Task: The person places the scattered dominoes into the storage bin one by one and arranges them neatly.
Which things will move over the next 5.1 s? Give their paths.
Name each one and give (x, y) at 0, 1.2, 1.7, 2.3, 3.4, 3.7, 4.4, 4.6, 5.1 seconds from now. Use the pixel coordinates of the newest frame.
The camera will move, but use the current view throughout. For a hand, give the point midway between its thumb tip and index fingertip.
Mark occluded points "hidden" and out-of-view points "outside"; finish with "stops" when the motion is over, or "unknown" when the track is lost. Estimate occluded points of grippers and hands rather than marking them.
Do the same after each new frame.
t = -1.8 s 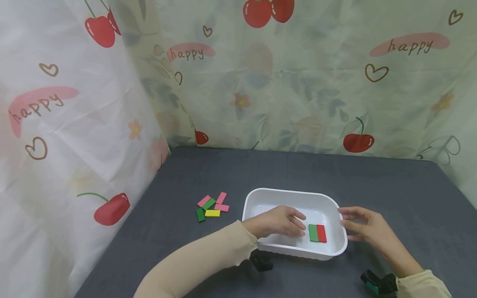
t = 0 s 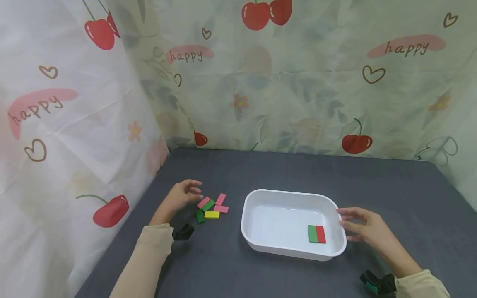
dark green domino: (200, 216) (200, 216) (199, 213) (224, 202) (280, 218) (285, 223) (285, 227) stops
left hand: (203, 188) (201, 215) (202, 212) (225, 201) (278, 216) (283, 221) (281, 226) stops

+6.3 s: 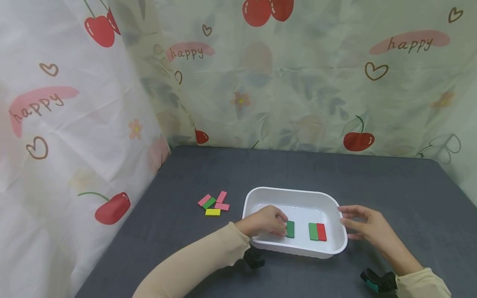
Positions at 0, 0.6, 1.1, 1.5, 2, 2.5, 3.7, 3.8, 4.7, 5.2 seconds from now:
dark green domino: (290, 229) (298, 230) (301, 231) (304, 231) stops
left hand: (285, 226) (291, 227) (295, 227) (297, 227) (299, 227) (299, 226) (236, 176) (230, 177) (210, 198) (211, 201)

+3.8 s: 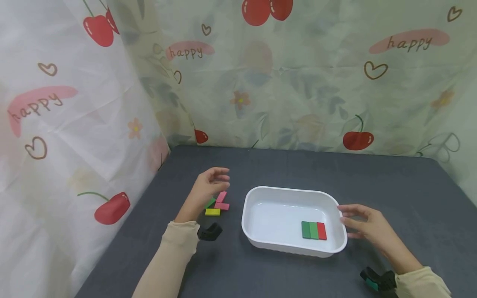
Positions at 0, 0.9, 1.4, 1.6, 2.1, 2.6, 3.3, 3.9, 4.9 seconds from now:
light green domino: (210, 203) (210, 203) (210, 203) (209, 203) (209, 202) (209, 197) (239, 198) (263, 209) (287, 224)
left hand: (230, 176) (210, 198) (211, 201) (211, 201) (211, 201) (211, 195) (240, 197) (262, 207) (284, 223)

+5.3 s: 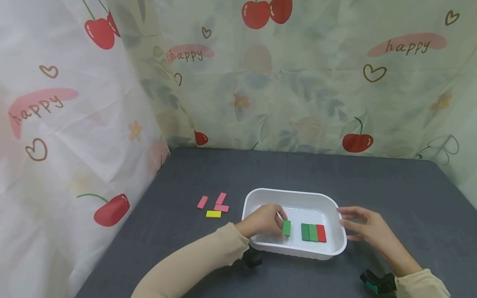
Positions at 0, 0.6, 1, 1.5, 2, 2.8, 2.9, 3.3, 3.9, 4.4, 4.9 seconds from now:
light green domino: (286, 228) (287, 229) (287, 230) (287, 229) (287, 229) (290, 231) (291, 231) (294, 231) (297, 231) stops
left hand: (282, 227) (282, 228) (282, 228) (282, 228) (281, 226) (283, 228) (284, 228) (287, 228) (290, 228) stops

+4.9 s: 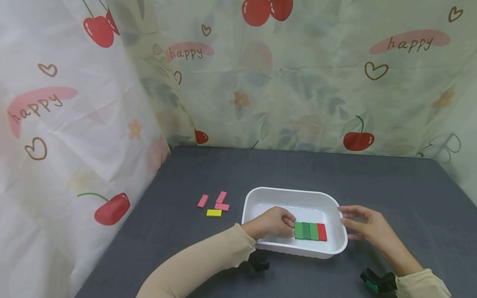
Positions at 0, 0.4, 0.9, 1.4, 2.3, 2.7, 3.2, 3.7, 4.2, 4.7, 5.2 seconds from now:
left hand: (292, 227) (292, 226) (288, 212) (264, 185) (218, 184) (215, 196) (213, 210) (213, 213) (216, 216) stops

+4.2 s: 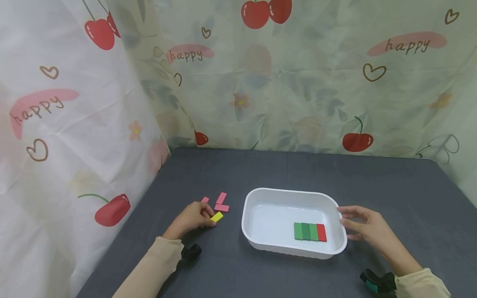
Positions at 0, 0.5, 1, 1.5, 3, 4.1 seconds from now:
yellow domino: (216, 217) (216, 219) (215, 219) (216, 221) (263, 217) (286, 227)
left hand: (216, 217) (216, 216) (216, 217) (216, 219) (262, 215) (283, 226)

